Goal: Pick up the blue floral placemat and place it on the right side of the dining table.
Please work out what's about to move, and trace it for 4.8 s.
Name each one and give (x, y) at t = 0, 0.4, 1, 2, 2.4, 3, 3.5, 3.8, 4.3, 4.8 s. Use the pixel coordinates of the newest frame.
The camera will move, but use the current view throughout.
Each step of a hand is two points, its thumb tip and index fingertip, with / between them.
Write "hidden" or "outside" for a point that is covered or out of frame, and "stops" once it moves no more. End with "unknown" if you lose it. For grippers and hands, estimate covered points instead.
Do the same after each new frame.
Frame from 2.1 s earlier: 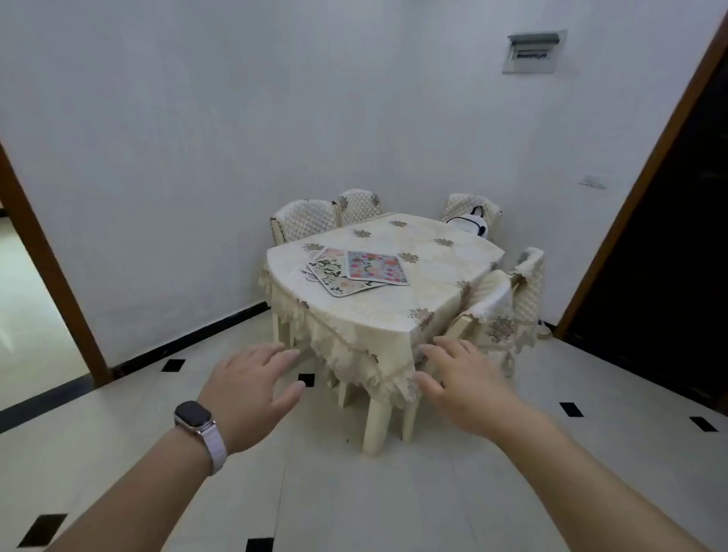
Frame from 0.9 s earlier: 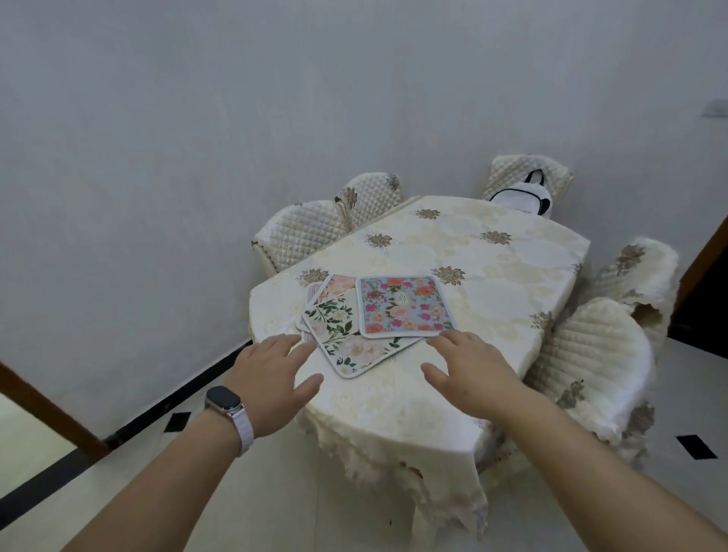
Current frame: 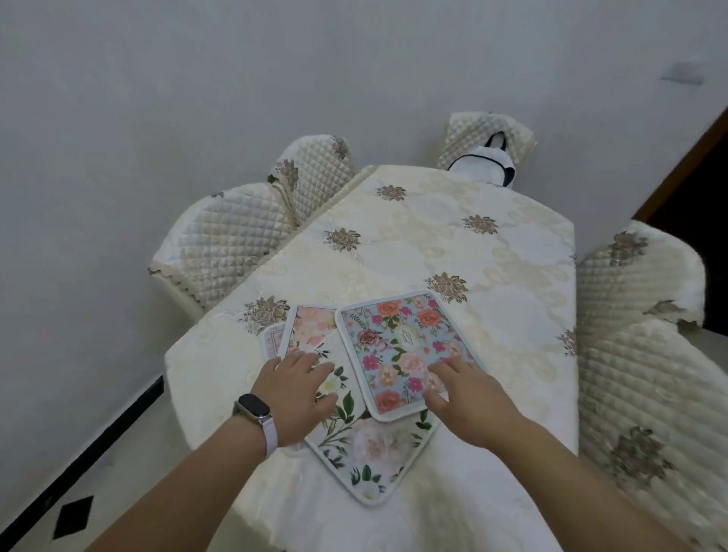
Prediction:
blue floral placemat: (406, 347) (406, 349) (406, 363) (401, 368) (398, 374) (466, 418) (629, 514) outside outside outside
left hand: (335, 392)/(332, 363) (356, 359)/(355, 340) (374, 327)/(368, 316) (380, 302)/(376, 300) (366, 314)/(363, 313) (418, 354)/(412, 352) (605, 456)/(587, 445) outside outside outside
right hand: (425, 386)/(427, 362) (423, 379)/(424, 383) (436, 388)/(432, 396) (445, 385)/(451, 384) (459, 385)/(464, 384) (563, 450)/(562, 440) outside outside outside outside

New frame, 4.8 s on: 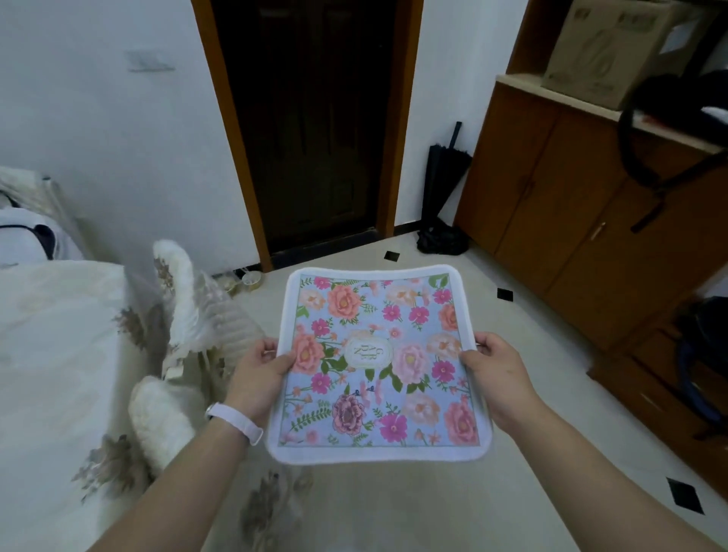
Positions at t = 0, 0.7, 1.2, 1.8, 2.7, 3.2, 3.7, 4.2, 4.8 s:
blue floral placemat: (375, 362) (330, 241) (287, 181) (190, 164) (69, 169) (35, 183) outside outside outside
left hand: (298, 349)/(289, 350) (275, 245)/(271, 247) (242, 190)/(239, 195) (148, 182)/(148, 186) (42, 189)/(41, 191) (29, 203)/(30, 204) outside outside outside
right hand: (464, 347)/(458, 342) (377, 225)/(371, 221) (318, 163)/(313, 161) (212, 142)/(209, 140) (73, 150)/(68, 151) (17, 164)/(12, 165) outside outside outside

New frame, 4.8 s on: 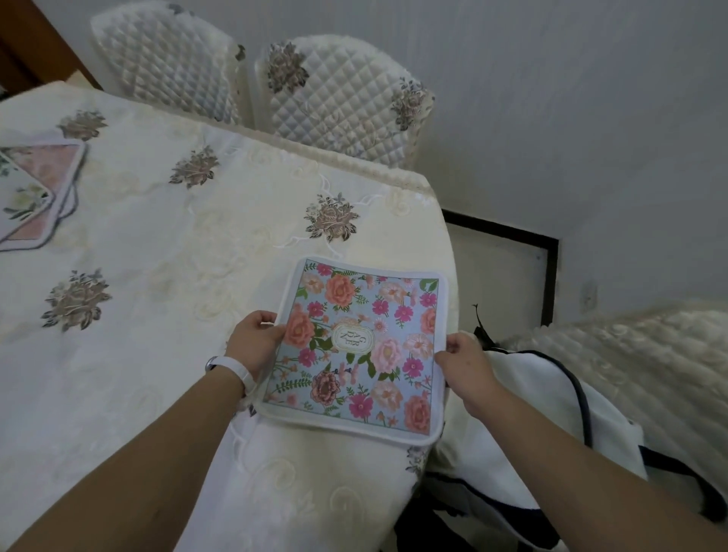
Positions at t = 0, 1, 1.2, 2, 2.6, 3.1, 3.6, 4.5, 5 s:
blue floral placemat: (358, 347) (356, 357) (355, 363) (356, 387) (350, 350) (360, 346) stops
left hand: (289, 325)/(281, 324) (384, 281)/(378, 269) (376, 285)/(368, 281) (312, 317)/(307, 318) (286, 344)/(275, 364) (335, 404)/(330, 408) (344, 414)/(337, 415) (430, 469)/(372, 416) (429, 452)/(364, 410)
right hand: (436, 353)/(431, 349) (411, 421)/(420, 425) (419, 426)/(422, 418) (424, 442)/(423, 432) (421, 320)/(417, 307) (382, 271)/(376, 261) (387, 285)/(383, 268) (454, 347)/(433, 300) (453, 350)/(439, 304)

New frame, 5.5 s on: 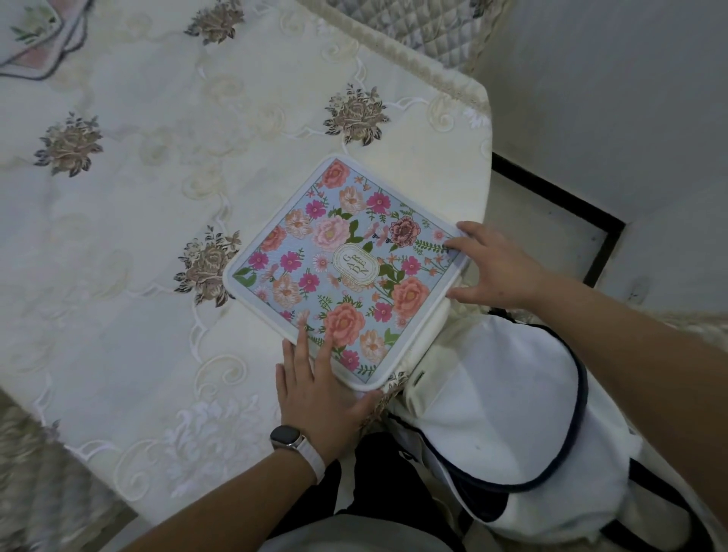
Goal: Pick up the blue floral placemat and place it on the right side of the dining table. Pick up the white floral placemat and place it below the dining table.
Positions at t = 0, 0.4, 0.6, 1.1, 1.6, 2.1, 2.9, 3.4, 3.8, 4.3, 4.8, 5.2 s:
left hand: (381, 391)/(328, 331) (378, 390)/(326, 337) (378, 388)/(326, 338) (360, 389)/(312, 342) (97, 397)/(100, 343) outside outside outside outside outside outside outside
right hand: (447, 293)/(447, 239) (447, 292)/(445, 236) (446, 292)/(445, 236) (453, 280)/(454, 239) (244, 314)/(248, 260) outside outside outside outside outside outside outside

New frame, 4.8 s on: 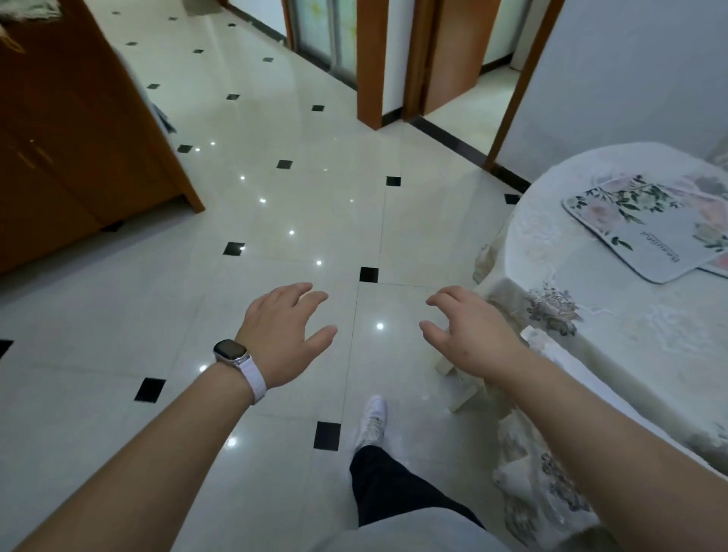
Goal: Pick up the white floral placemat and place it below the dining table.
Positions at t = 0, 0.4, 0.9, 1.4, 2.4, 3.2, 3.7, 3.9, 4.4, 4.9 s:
white floral placemat: (648, 228) (648, 228) (648, 228) (648, 228) (648, 228) (648, 228) (640, 219) (640, 220) (640, 220) (640, 206)
left hand: (330, 326)/(323, 296) (358, 191)/(353, 178) (403, 128)/(407, 125) (446, 79)/(459, 74) (625, 114)/(636, 122) (671, 170)/(675, 190) (670, 189)/(677, 202) (678, 195)/(699, 205) (683, 196)/(688, 202) (684, 186)/(688, 190)
right hand: (423, 321)/(429, 300) (440, 204)/(447, 198) (463, 159)/(474, 159) (479, 118)/(493, 122) (646, 156)/(664, 166) (636, 203)/(643, 223) (621, 213)/(619, 232) (621, 218)/(622, 237) (617, 223)/(618, 230) (606, 200)/(604, 201)

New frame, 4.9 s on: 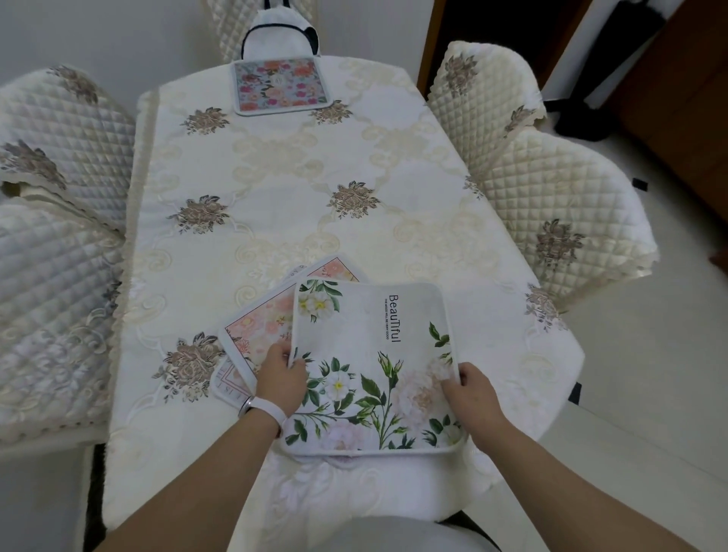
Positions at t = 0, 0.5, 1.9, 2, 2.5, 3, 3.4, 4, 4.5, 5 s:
white floral placemat: (371, 366) (419, 368) outside outside outside (702, 135) (647, 95) (505, 64) (459, 67) (437, 58)
left hand: (299, 359)/(299, 351) (342, 349)/(343, 345) outside outside (721, 159)/outside (679, 117)/(683, 112) (638, 87)/(635, 85) (491, 72)/(492, 69) (463, 83)/(464, 83) (463, 72)/(463, 70)
right hand: (448, 382)/(447, 384) (505, 398)/(499, 398) outside outside outside outside (701, 81)/(701, 80) (543, 30)/(539, 29) (474, 29)/(474, 28) (425, 19)/(429, 18)

